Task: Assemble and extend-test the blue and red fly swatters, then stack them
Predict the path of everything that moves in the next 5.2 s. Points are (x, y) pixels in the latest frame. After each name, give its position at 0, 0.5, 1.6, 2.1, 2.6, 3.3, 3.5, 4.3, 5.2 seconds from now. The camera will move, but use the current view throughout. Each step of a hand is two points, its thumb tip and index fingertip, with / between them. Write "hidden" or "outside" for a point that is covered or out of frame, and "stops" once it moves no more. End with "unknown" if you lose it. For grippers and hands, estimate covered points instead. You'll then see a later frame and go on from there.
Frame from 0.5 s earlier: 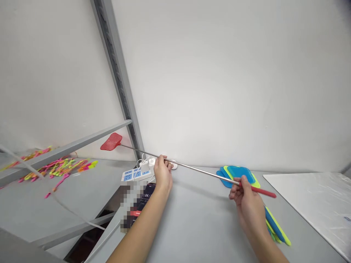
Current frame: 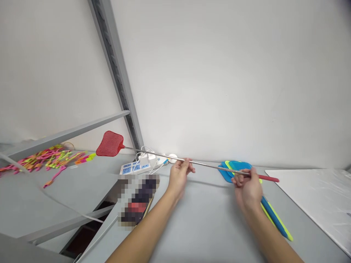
red telescopic fly swatter: (186, 161) (192, 163) (211, 174) (214, 169) (218, 186) (201, 160) (217, 155) (245, 166) (249, 181)
left hand: (190, 159)/(192, 161) (181, 155)/(187, 157) (184, 168)/(196, 174) (176, 163)/(185, 167) (204, 185)/(216, 202) (202, 174)/(204, 171) (215, 191)/(220, 190) (219, 200)/(214, 211) (220, 201)/(213, 212)
right hand: (253, 167)/(246, 172) (252, 168)/(244, 172) (267, 170)/(263, 178) (261, 173)/(258, 177) (237, 178)/(227, 184) (208, 186)/(206, 190) (215, 175)/(212, 177) (251, 187)/(247, 181) (249, 194)/(265, 192)

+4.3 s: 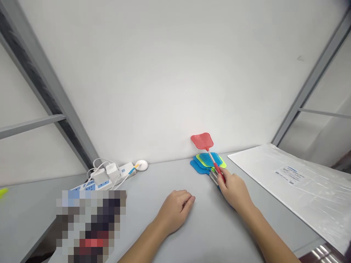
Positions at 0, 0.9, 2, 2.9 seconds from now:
red telescopic fly swatter: (212, 158) (217, 170) (176, 193) (174, 183)
bunch of blue and green fly swatters: (216, 174) (215, 176) (163, 187) (173, 181)
left hand: (193, 197)/(190, 211) (194, 198)/(190, 212) (190, 200)/(178, 176) (192, 194)/(189, 179)
right hand: (218, 175)/(215, 171) (218, 182)/(229, 176) (182, 197)/(177, 185) (196, 190)/(192, 190)

